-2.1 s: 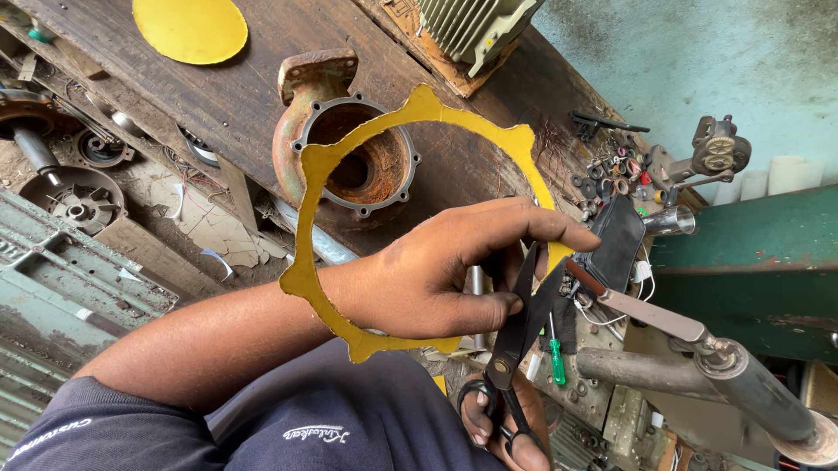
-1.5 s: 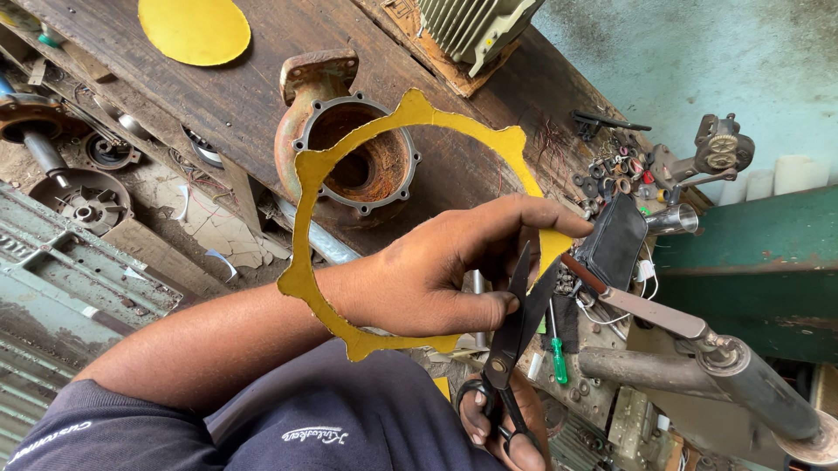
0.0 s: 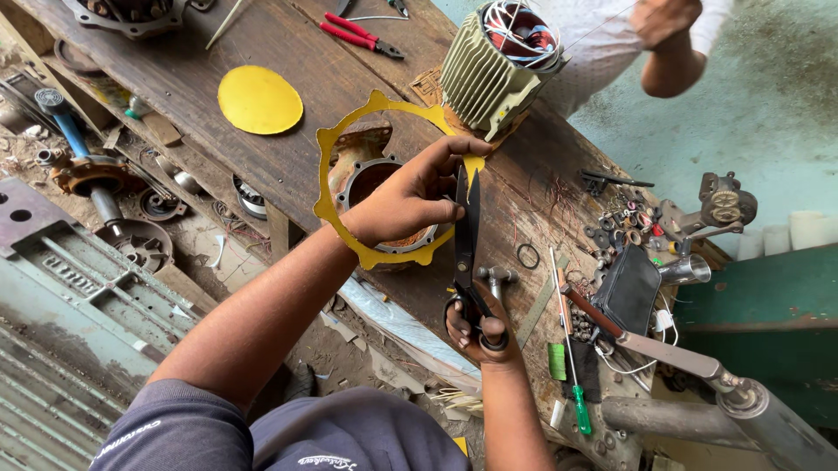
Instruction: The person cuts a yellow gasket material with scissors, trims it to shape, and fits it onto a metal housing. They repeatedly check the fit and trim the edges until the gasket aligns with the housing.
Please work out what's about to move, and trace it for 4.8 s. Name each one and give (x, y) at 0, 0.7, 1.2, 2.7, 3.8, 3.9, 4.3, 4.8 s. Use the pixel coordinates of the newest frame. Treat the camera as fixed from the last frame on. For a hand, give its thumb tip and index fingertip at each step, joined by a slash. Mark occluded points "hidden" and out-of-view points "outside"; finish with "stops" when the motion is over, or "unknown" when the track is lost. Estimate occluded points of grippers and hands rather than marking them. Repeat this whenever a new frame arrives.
yellow ring gasket with tabs: (397, 181) (396, 184) (399, 191) (396, 221) (450, 290) (456, 291) (420, 275) (388, 204)
large black scissors: (465, 264) (466, 265) (473, 271) (507, 210) (456, 232) stops
left hand: (458, 217)/(489, 148) (455, 218)/(486, 153) (456, 209)/(487, 161) (352, 214)/(366, 205) (403, 354)/(396, 310) (379, 329)/(365, 294) (367, 293)/(372, 288) (342, 198)/(336, 208)
right hand: (499, 325)/(457, 301) (498, 328)/(460, 301) (512, 335)/(465, 310) (489, 261)/(499, 255) (489, 285)/(477, 286) (484, 284)/(472, 286) (460, 267)/(449, 267) (423, 198)/(432, 185)

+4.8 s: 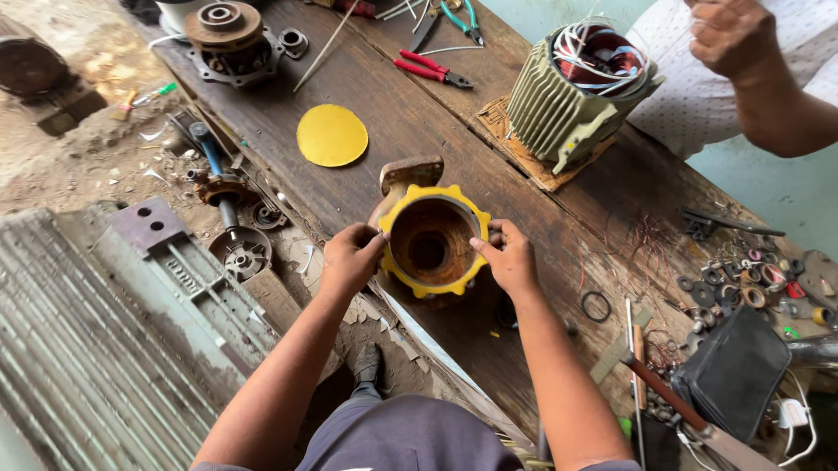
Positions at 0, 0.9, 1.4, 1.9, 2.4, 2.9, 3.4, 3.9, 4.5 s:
left hand: (386, 235)/(381, 243) (398, 220)/(403, 190) (397, 221)/(399, 197) (397, 226)/(399, 205) (397, 227)/(399, 208) (397, 226)/(400, 206) (398, 226)/(399, 206) (376, 236)/(387, 225) (379, 243)/(384, 222)
right hand: (472, 238)/(484, 224) (461, 217)/(456, 203) (462, 215)/(454, 200) (466, 220)/(466, 208) (465, 217)/(466, 207) (468, 271)/(494, 252) (473, 280)/(492, 256) (473, 282)/(489, 258) (474, 282)/(488, 262)

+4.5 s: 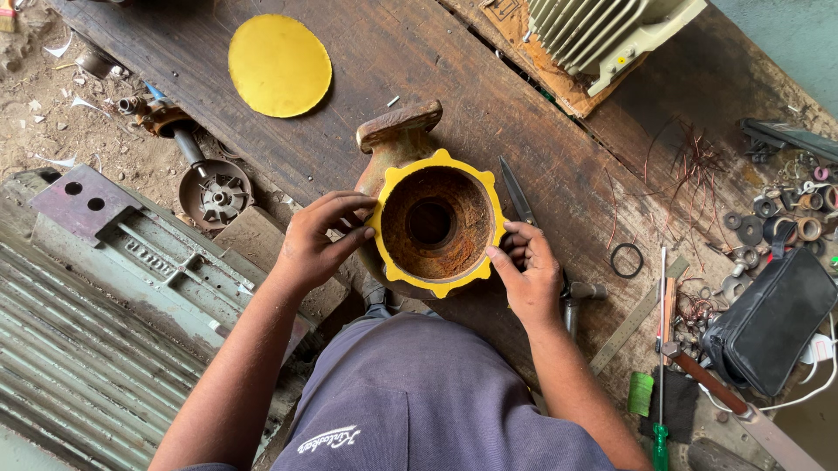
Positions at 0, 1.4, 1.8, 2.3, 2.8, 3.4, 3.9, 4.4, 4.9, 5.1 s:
left hand: (371, 233)/(373, 203) (371, 227)/(368, 215) (369, 229)/(366, 216) (370, 229)/(365, 216) (369, 233)/(365, 218) (366, 238)/(364, 222) (363, 241)/(378, 209) (367, 237)/(375, 208) (362, 239)/(381, 207) (364, 240)/(383, 207)
right hand: (490, 252)/(506, 227) (500, 247)/(511, 228) (501, 249)/(512, 230) (502, 248)/(522, 223) (501, 247)/(511, 228) (488, 218)/(497, 192) (469, 184)/(456, 168) (473, 186)/(459, 168) stops

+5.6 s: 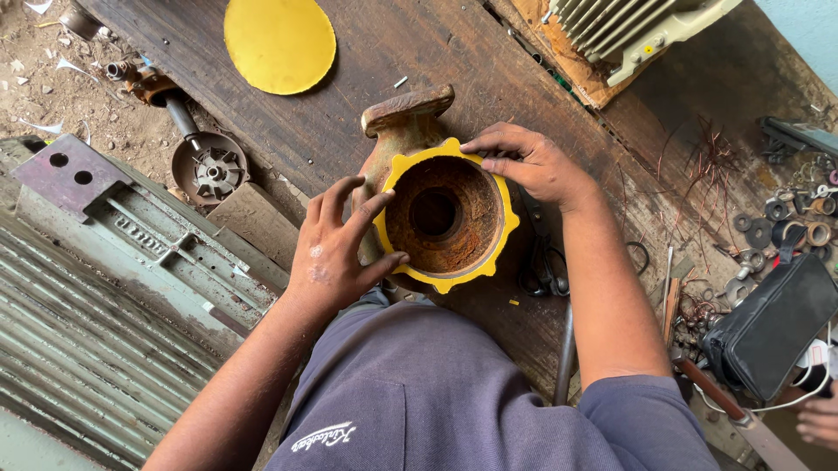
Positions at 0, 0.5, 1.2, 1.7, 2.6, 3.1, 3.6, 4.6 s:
left hand: (403, 259)/(390, 191) (406, 265)/(385, 189) (406, 264)/(386, 189) (406, 264)/(386, 190) (392, 275)/(380, 198) (391, 263)/(378, 199) (388, 267)/(376, 198) (408, 264)/(394, 190)
right hand: (483, 168)/(467, 152) (483, 168)/(481, 159) (492, 178)/(480, 158) (493, 177)/(481, 157) (494, 178)/(482, 158) (495, 177)/(486, 157) (492, 177)/(483, 155) (487, 177)/(477, 155)

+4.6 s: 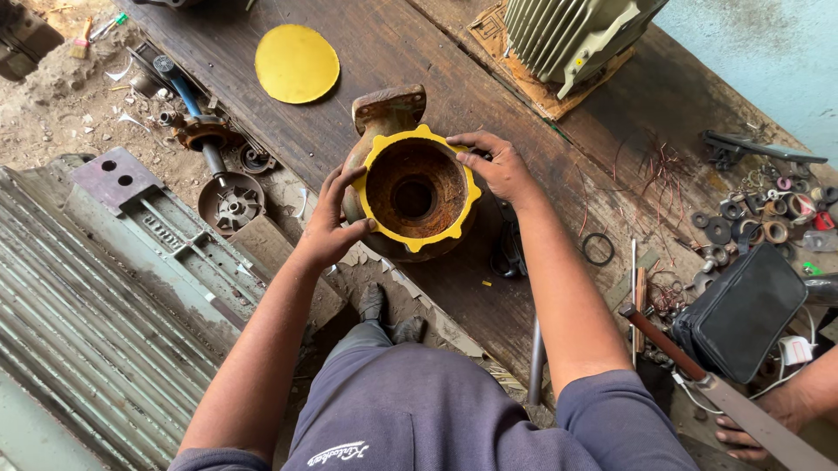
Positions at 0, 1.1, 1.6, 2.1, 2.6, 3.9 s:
large black scissors: (505, 229) (505, 229) (505, 229) (505, 229) (505, 229) (433, 181)
left hand: (380, 222)/(369, 157) (377, 222)/(361, 173) (373, 206)/(358, 176) (372, 199)/(367, 162) (372, 200)/(379, 158) (364, 206)/(364, 152)
right hand: (447, 150)/(439, 132) (452, 148)/(458, 135) (450, 148)/(454, 137) (452, 146)/(457, 142) (455, 149)/(459, 139) (432, 213)/(441, 187)

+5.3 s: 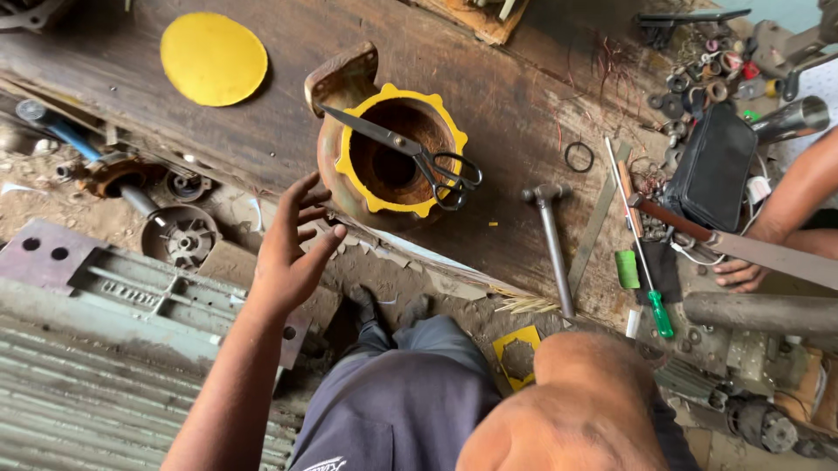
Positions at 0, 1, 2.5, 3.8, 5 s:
left hand: (344, 234)/(313, 178) (480, 390)/(563, 311) (426, 417)/(418, 414) (404, 158)/(393, 144) (401, 157)/(395, 145)
right hand: outside/(569, 463) (568, 391)/(580, 308) (495, 394)/(491, 389) (434, 127)/(436, 107) (426, 124)/(428, 109)

